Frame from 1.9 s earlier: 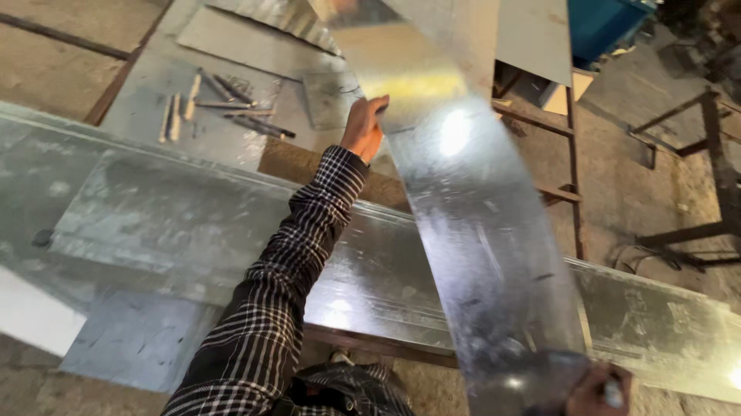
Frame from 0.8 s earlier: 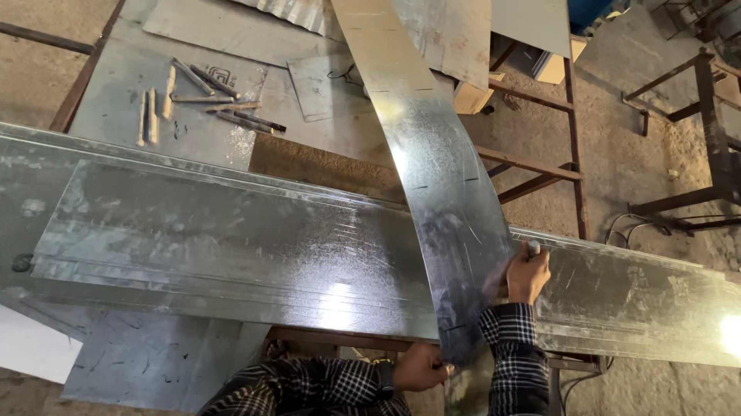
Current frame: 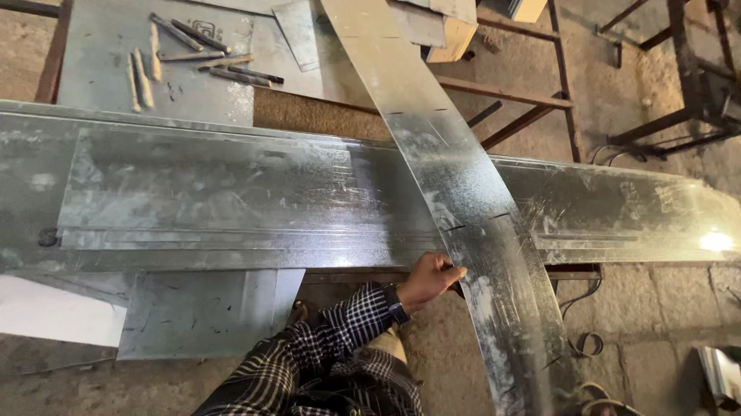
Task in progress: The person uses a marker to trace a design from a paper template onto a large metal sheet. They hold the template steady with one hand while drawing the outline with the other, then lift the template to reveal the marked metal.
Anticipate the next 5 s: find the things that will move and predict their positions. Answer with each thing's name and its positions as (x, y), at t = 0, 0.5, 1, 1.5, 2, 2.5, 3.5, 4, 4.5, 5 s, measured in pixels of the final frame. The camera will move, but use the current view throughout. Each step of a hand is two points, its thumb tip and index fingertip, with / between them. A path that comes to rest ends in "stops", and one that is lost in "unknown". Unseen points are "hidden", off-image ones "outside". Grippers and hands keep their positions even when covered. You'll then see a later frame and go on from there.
long metal strip with tick marks: (452, 185) (428, 215) (389, 215) (329, 196) (188, 214) (80, 251) outside (12, 163) stops
long galvanized metal strip: (336, 196) (336, 196) (336, 196) (336, 196) (336, 196) (336, 196) (336, 196) (336, 196) (364, 193) (383, 190)
grey marker pen: (556, 298) (570, 390) (460, 295) (379, 250) (260, 258) (180, 254) (163, 197) (316, 231) (354, 223) (337, 246)
small orange pointed tool: (445, 266) (380, 248) outside hidden hidden hidden hidden hidden hidden hidden
left hand: (466, 270)/(449, 285) (386, 224)/(389, 236) outside outside outside outside outside outside (166, 193)/(158, 191) (132, 193)/(112, 197)
right hand: (560, 362)/(563, 367) (551, 372)/(549, 376) (445, 294)/(458, 294) (363, 257)/(367, 259) (229, 259)/(234, 259) (145, 245)/(159, 236) (146, 196)/(154, 189) (304, 218)/(316, 226) (334, 209)/(355, 209) (320, 254)/(345, 220)

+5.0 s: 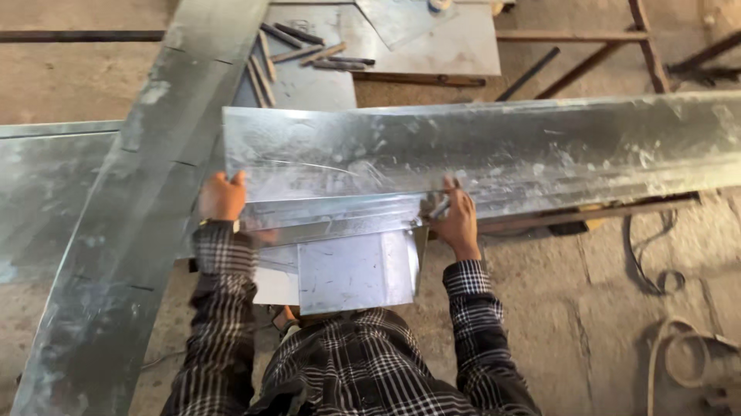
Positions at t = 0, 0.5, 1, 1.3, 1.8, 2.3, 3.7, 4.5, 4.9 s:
long metal strip with tick marks: (156, 162) (156, 162) (156, 162) (156, 162) (156, 162) (156, 162) (156, 162) (165, 167) (135, 172)
long galvanized metal strip: (498, 144) (469, 196) (429, 196) (454, 193) (435, 183) stops
small rectangular template sheet: (353, 273) (353, 273) (353, 273) (353, 273) (363, 272) (366, 275) (256, 201) (261, 198) (264, 200)
grey marker pen: (441, 206) (450, 216) (409, 215) (405, 229) (440, 270) (442, 286) (338, 216) stops
small orange pointed tool: hidden hidden hidden hidden hidden hidden (146, 255) (112, 280) (83, 283)
left hand: (244, 174)/(226, 180) (245, 254)/(230, 266) (209, 252)/(192, 267) (204, 237)/(177, 237) (330, 298)/(307, 298) (325, 300)/(329, 308) (215, 256)/(195, 222) (190, 271)/(176, 239) (171, 271)/(139, 243)
right hand: (424, 215)/(448, 180) (441, 231)/(442, 224) (397, 230)/(398, 221) (414, 232)/(410, 227) (414, 266)/(434, 267) (415, 298)/(427, 269) (318, 241)/(325, 212) (331, 232)/(328, 218) (341, 229)/(329, 215)

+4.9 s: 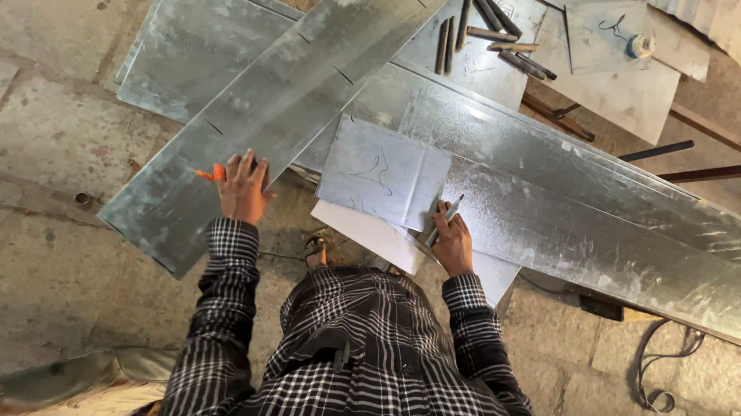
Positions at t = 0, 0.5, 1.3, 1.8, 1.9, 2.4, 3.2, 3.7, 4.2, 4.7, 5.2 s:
grey marker pen: (446, 220) (447, 222) (448, 230) (446, 230) (446, 229) (446, 228) (467, 180) (464, 165) (467, 177) (463, 183) (473, 173)
small orange pointed tool: (212, 173) (282, 180) (277, 187) (273, 192) (272, 193) (307, 182) (355, 168) stops
left hand: (277, 196)/(267, 161) (327, 194)/(319, 182) (331, 204)/(322, 192) (326, 203)/(314, 194) (328, 198)/(315, 181) (344, 174)/(315, 148) (397, 202)/(413, 167) (396, 202)/(412, 167) (394, 187)/(414, 165) (400, 197)/(414, 166) (398, 197)/(414, 168)
right hand: (437, 231)/(435, 214) (423, 235)/(438, 219) (427, 235)/(437, 223) (426, 236)/(436, 220) (426, 235)/(435, 220) (429, 234)/(435, 223) (460, 173)/(464, 169) (457, 160)/(460, 156) (459, 173)/(464, 167) (456, 177)/(458, 172) (462, 160)/(464, 161)

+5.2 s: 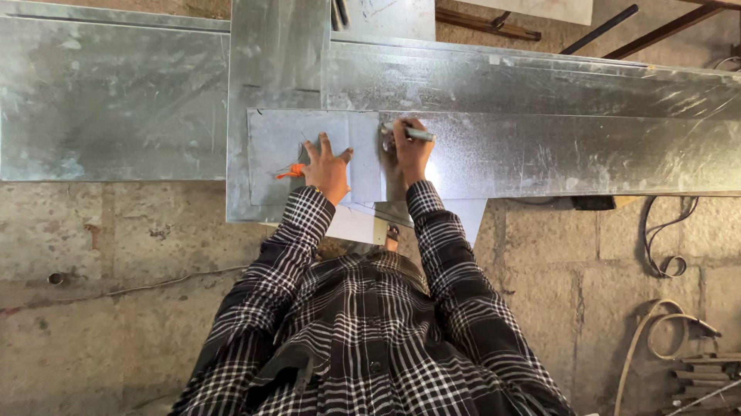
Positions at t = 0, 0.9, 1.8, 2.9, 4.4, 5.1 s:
small rectangular template sheet: (314, 155) (314, 155) (313, 156) (312, 157) (359, 171) (414, 166)
grey marker pen: (413, 133) (414, 147) (405, 205) (402, 128) (446, 204) (471, 193)
small orange pointed tool: (292, 171) (290, 171) (291, 171) (287, 173) (297, 172) (314, 182)
left hand: (343, 184)/(350, 148) (345, 185)/(350, 149) (344, 186)/(350, 150) (339, 182)/(347, 149) (365, 201)/(359, 163) (364, 220)/(360, 169)
right hand: (396, 122)/(399, 122) (399, 143)/(399, 141) (391, 196)/(394, 194) (391, 126)/(391, 121) (424, 219)/(440, 188) (453, 212)/(465, 188)

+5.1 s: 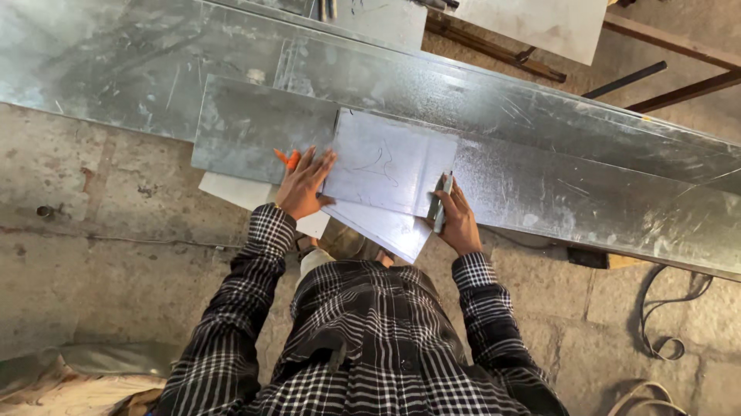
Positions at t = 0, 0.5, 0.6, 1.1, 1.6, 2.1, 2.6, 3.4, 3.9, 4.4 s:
small rectangular template sheet: (390, 163) (396, 163) (397, 162) (399, 160) (399, 162) (390, 158) (377, 152) (375, 153) (374, 153) (365, 155)
grey marker pen: (443, 201) (456, 210) (457, 209) (459, 206) (460, 207) (495, 184) (470, 148) (465, 197) (456, 202) (488, 212)
small orange pointed tool: (288, 158) (296, 159) (297, 159) (298, 157) (297, 157) (311, 154) (334, 154) (335, 154) (336, 155) hidden
left hand: (334, 207)/(335, 155) (336, 205)/(333, 153) (337, 205)/(333, 152) (339, 204)/(334, 152) (340, 205)/(336, 155) (361, 200)/(361, 154) (388, 189)/(395, 155) (388, 189)/(395, 155) (389, 190)/(396, 155) (343, 167)/(325, 150)
right hand: (423, 217)/(438, 194) (444, 219)/(449, 202) (444, 219)/(449, 202) (446, 217)/(453, 199) (446, 215)/(452, 199) (487, 179)/(491, 166) (457, 139)/(460, 137) (452, 189)/(455, 185) (445, 194)/(448, 191) (478, 200)/(480, 190)

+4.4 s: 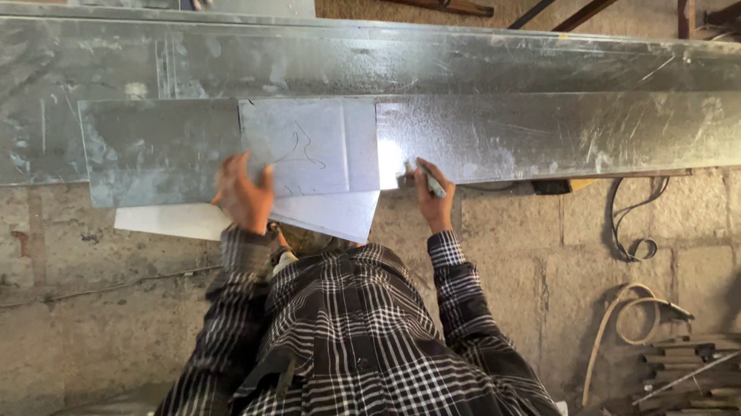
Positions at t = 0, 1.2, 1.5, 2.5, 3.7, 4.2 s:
long galvanized metal strip: (452, 139) (433, 144) (414, 138) (320, 135) stops
small rectangular template sheet: (310, 146) (310, 146) (310, 146) (203, 144) (252, 138) (254, 136)
grey marker pen: (431, 180) (412, 187) (400, 183) (289, 179) (306, 173) (309, 176)
small orange pointed tool: hidden (202, 212) (182, 213) (111, 146) (122, 155) (120, 153)
left hand: (272, 167)/(248, 153) (179, 188)/(188, 199) (157, 193)/(158, 204) (193, 154)/(179, 123) (186, 192)/(159, 141) (184, 190)/(159, 141)
right hand: (418, 171)/(419, 160) (402, 191)/(407, 174) (401, 179)/(396, 171) (271, 195)/(275, 164) (294, 183)/(298, 161) (297, 184)/(299, 163)

